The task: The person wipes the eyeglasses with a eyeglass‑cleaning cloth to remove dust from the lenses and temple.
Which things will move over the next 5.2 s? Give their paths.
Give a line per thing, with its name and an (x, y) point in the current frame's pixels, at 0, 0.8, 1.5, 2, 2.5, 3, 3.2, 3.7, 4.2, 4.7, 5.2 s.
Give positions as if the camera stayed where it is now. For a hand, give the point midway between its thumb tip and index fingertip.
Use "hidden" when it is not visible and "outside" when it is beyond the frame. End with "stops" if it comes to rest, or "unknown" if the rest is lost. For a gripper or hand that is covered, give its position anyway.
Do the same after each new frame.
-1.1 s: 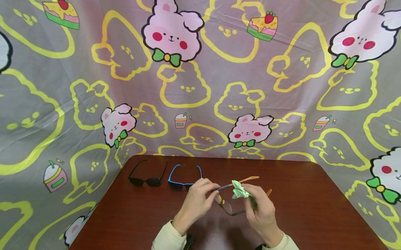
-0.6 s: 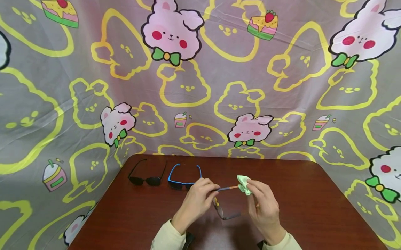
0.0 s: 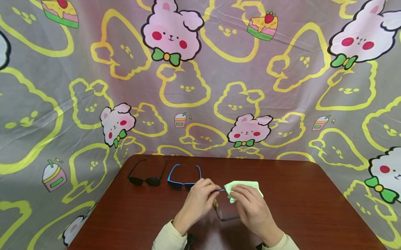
clear eyeglasses with orange temples: (224, 204) (225, 206) (225, 210) (225, 212) (224, 212) (223, 213) stops
light green cleaning cloth: (242, 188) (242, 189) (244, 191) (243, 194) (242, 195) (232, 198) (232, 198) (234, 198) (237, 200) (239, 200) (240, 198)
left hand: (220, 192) (222, 193) (223, 195) (224, 197) (224, 198) (222, 198) (219, 198) (217, 199) (216, 201) stops

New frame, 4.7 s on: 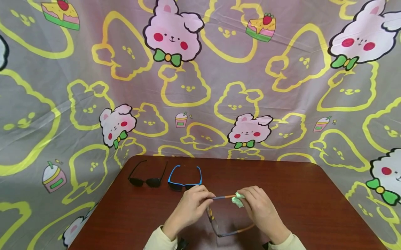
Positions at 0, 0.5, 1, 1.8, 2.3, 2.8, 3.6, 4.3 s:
clear eyeglasses with orange temples: (221, 215) (220, 214) (219, 213) (204, 209) (180, 217) (166, 221) (154, 223) (154, 222)
light green cleaning cloth: (238, 200) (240, 198) (245, 195) (265, 188) (274, 201) (275, 207) (274, 222) (273, 226)
left hand: (214, 200) (213, 199) (210, 198) (187, 196) (159, 207) (144, 219) (133, 225) (133, 226)
right hand: (238, 196) (240, 194) (245, 191) (269, 182) (274, 190) (274, 196) (270, 210) (273, 217)

